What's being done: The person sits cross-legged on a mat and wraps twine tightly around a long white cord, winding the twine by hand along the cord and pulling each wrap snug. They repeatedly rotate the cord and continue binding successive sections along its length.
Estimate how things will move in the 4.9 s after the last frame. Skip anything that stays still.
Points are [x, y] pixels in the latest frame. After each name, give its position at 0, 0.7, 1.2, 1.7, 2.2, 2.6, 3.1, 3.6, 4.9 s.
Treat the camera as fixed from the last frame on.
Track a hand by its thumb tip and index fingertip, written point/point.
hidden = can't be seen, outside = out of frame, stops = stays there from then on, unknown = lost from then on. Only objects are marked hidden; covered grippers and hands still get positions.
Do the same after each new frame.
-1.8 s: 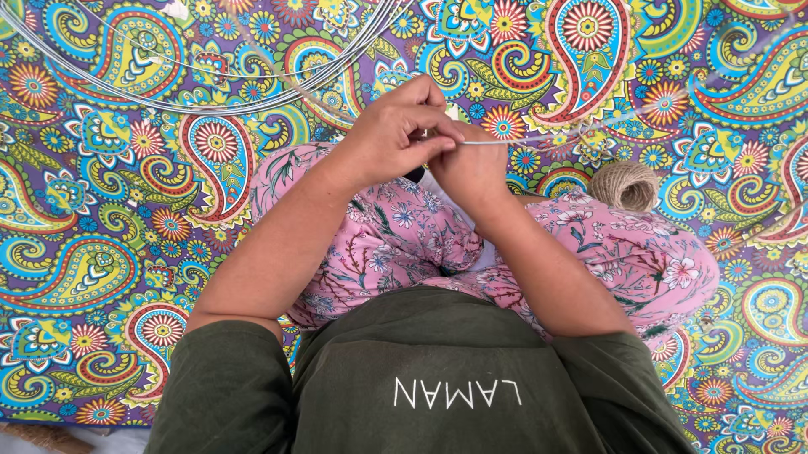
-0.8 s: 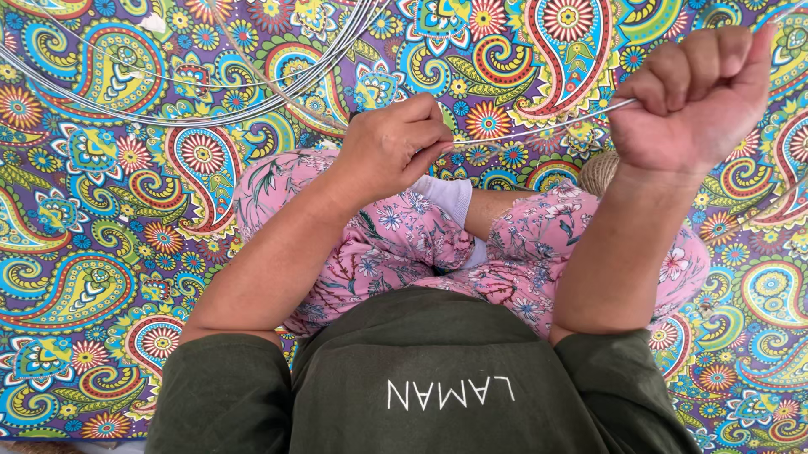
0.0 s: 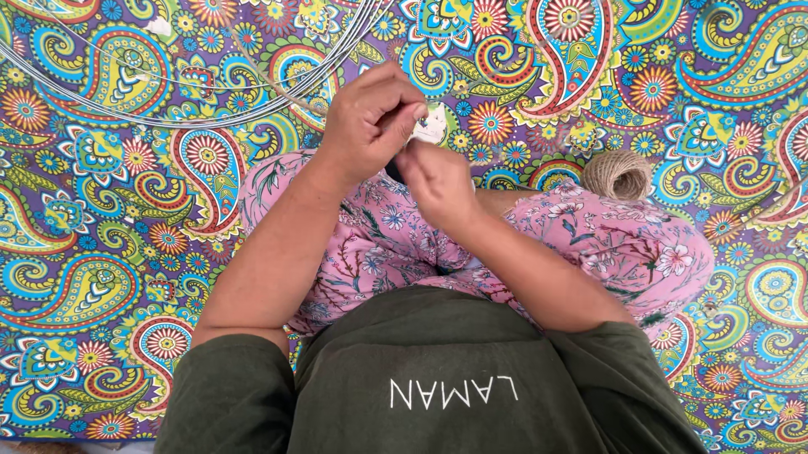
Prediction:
long white cord partly wrapped in twine: [414, 116] [408, 105] [371, 154] [383, 119] [402, 133] [368, 117] [370, 142] [380, 119] [363, 195]
strand of jute twine: [507, 123] [488, 79] [499, 95] [419, 129] [500, 143] [465, 102] [489, 108] [508, 149] [558, 142]
left hand: [419, 110]/[417, 109] [418, 102]/[413, 103] [364, 159]/[361, 154] [384, 123]/[377, 122] [400, 137]/[400, 128] [366, 118]/[350, 116] [365, 144]/[360, 146] [372, 126]/[365, 125] [366, 191]/[349, 197]
right hand: [405, 147]/[407, 158] [457, 180]/[457, 172] [634, 23]/[633, 22] [417, 120]/[420, 128] [379, 158]/[391, 165] [546, 100]/[537, 86] [562, 51]/[565, 34] [403, 136]/[406, 122] [696, 142]/[690, 146]

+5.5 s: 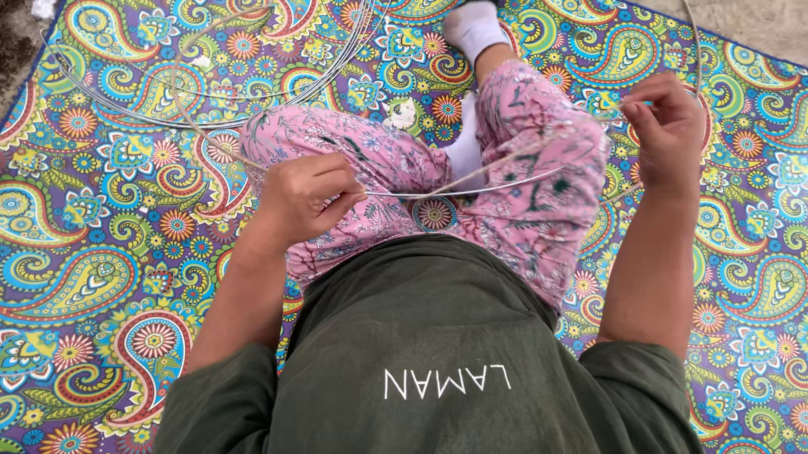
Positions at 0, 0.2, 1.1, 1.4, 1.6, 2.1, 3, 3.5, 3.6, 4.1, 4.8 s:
long white cord partly wrapped in twine: [366, 194] [374, 189] [390, 195] [392, 186] [410, 182] [448, 147] [459, 146] [449, 174] [443, 176] [467, 160] [391, 192]
strand of jute twine: [518, 154] [500, 149] [462, 221] [470, 209] [476, 200] [524, 154] [523, 144] [520, 159] [522, 159] [525, 151] [497, 160]
left hand: [362, 194]/[354, 192] [368, 190]/[361, 189] [389, 198]/[380, 192] [390, 191]/[383, 183] [408, 187]/[400, 179] [447, 152]/[438, 148] [457, 149]/[457, 143] [449, 162]/[438, 137] [443, 166]/[438, 137] [464, 164]/[463, 156] [389, 193]/[384, 190]
right hand: [615, 95]/[625, 100] [583, 89]/[587, 92] [511, 33]/[524, 29] unknown

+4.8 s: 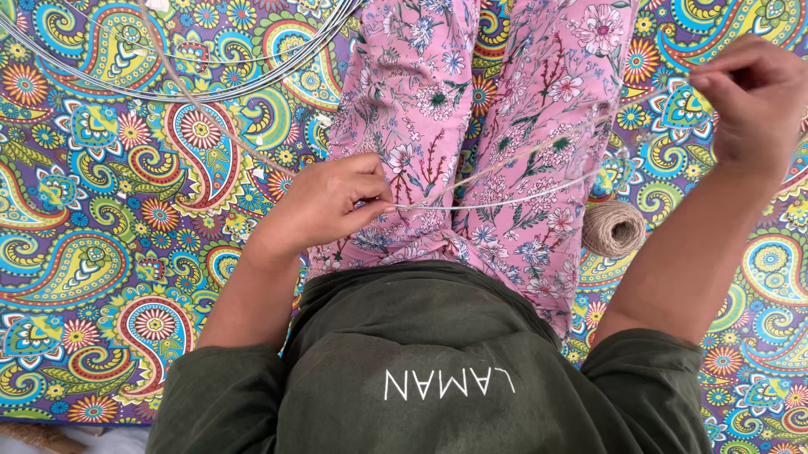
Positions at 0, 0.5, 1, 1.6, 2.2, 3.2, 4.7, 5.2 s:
long white cord partly wrapped in twine: [391, 207] [439, 185] [453, 187] [378, 210] [432, 186] [369, 206] [361, 171] [443, 170]
strand of jute twine: [530, 151] [541, 135] [550, 148] [531, 154] [531, 151] [545, 132] [450, 188] [518, 160]
left hand: [389, 209]/[384, 203] [434, 192]/[429, 188] [449, 193]/[447, 184] [375, 212]/[365, 206] [426, 192]/[416, 190] [365, 205]/[357, 200] [359, 172]/[353, 174] [435, 176]/[431, 174]
right hand: [671, 74]/[681, 75] [469, 197]/[467, 171] [423, 212]/[430, 214] [698, 83]/[697, 84] [462, 207]/[460, 201] [667, 78]/[665, 84] [458, 244]/[456, 238] [513, 175]/[502, 125]

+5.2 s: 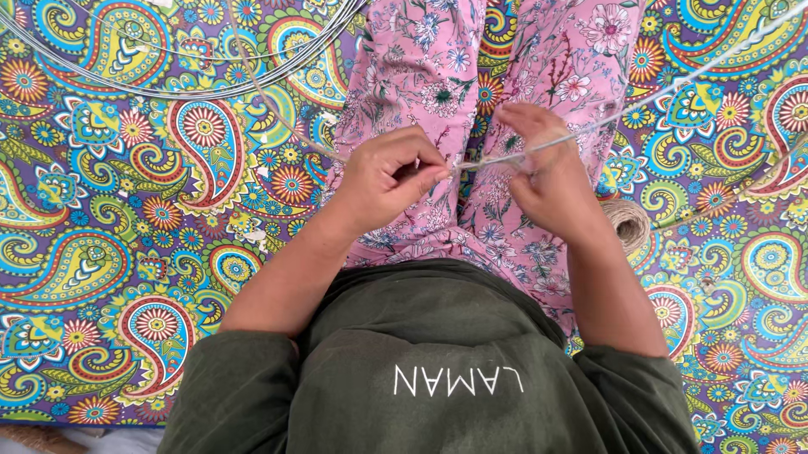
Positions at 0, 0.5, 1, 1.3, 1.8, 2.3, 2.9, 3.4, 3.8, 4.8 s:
long white cord partly wrapped in twine: [449, 169] [456, 178] [462, 176] [450, 182] [468, 171] [468, 191] [461, 194] [461, 170] [393, 200] [390, 175]
strand of jute twine: [524, 159] [576, 184] [531, 175] [534, 179] [545, 170] [516, 140] [519, 143] [458, 204] [537, 147] [465, 208]
left hand: [442, 175]/[438, 173] [450, 184]/[443, 181] [454, 183]/[455, 172] [443, 176]/[455, 167] [463, 178]/[464, 170] [467, 194]/[465, 191] [453, 202]/[452, 197] [453, 173]/[450, 174] [388, 202]/[385, 202] [380, 180]/[385, 176]
right hand: [518, 174]/[508, 124] [616, 221]/[576, 209] [475, 185]/[477, 187] [443, 194]/[453, 197] [457, 205]/[460, 181] [723, 73]/[691, 101] [759, 83]/[721, 125] [470, 227]/[467, 225] [677, 102]/[687, 107] [495, 253]/[499, 247]

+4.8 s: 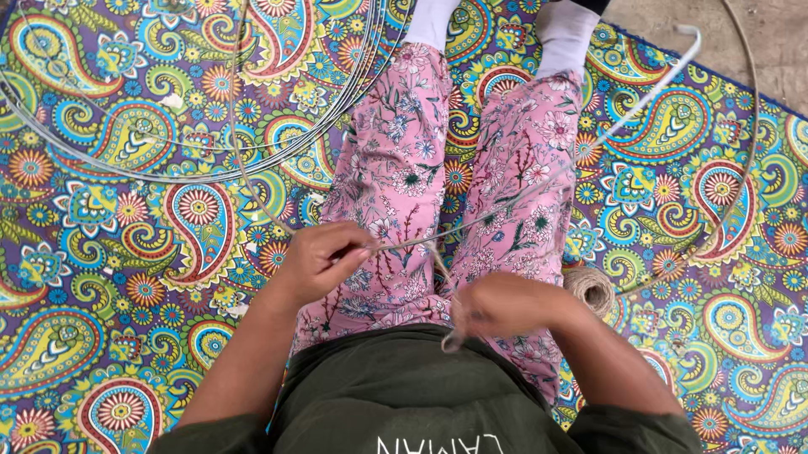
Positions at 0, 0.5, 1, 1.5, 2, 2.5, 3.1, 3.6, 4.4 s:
long white cord partly wrapped in twine: [374, 248] [373, 271] [421, 244] [432, 253] [431, 249] [445, 249] [439, 252] [435, 264] [454, 258]
strand of jute twine: [446, 277] [475, 229] [509, 226] [533, 230] [511, 228] [515, 214] [515, 216] [511, 204] [518, 208]
left hand: [364, 253]/[369, 249] [361, 273]/[364, 271] [418, 248]/[415, 248] [427, 256]/[419, 257] [424, 254]/[423, 249] [438, 256]/[444, 251] [438, 259]/[443, 230] [434, 246]/[443, 225] [459, 268]/[430, 266]
right hand: [477, 321]/[480, 315] [525, 197]/[523, 191] [491, 255]/[474, 208] [553, 271]/[565, 233] [437, 256]/[438, 250] [437, 271]/[429, 242] [488, 260]/[483, 260] [453, 261]/[449, 254] [533, 250]/[517, 252]

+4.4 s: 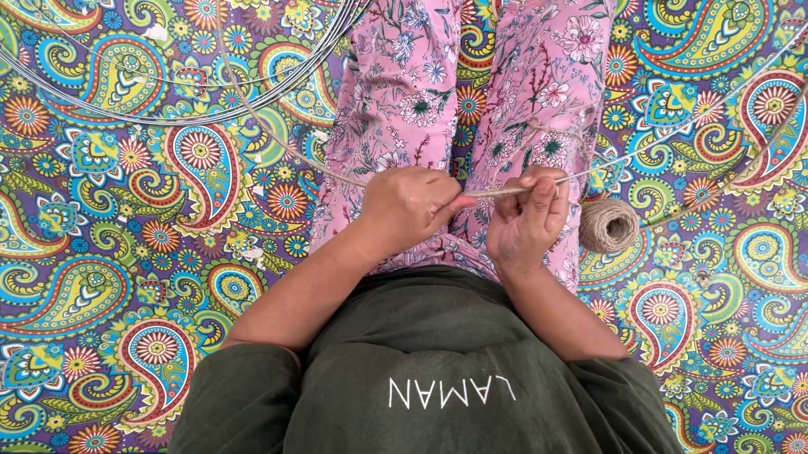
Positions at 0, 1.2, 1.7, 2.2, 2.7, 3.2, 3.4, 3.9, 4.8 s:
long white cord partly wrapped in twine: [467, 194] [455, 191] [463, 192] [487, 189] [474, 191] [445, 196] [410, 210] [377, 226] [361, 213]
strand of jute twine: [537, 136] [538, 132] [542, 132] [543, 131] [537, 135] [528, 145] [529, 193] [496, 187] [507, 217]
left hand: [472, 204]/[441, 203] [454, 196]/[429, 193] [473, 216]/[468, 174] [481, 193]/[496, 178] [469, 198]/[481, 182] [437, 200]/[446, 189] [396, 216]/[408, 207] [362, 229]/[377, 219] [344, 219]/[358, 208]
right hand: [552, 182]/[535, 186] [621, 173]/[593, 179] [530, 181]/[511, 184] [482, 199]/[485, 201] [474, 211]/[483, 219] [497, 226]/[493, 206] [594, 190]/[590, 181] [546, 168]/[545, 161] [597, 250]/[594, 247]

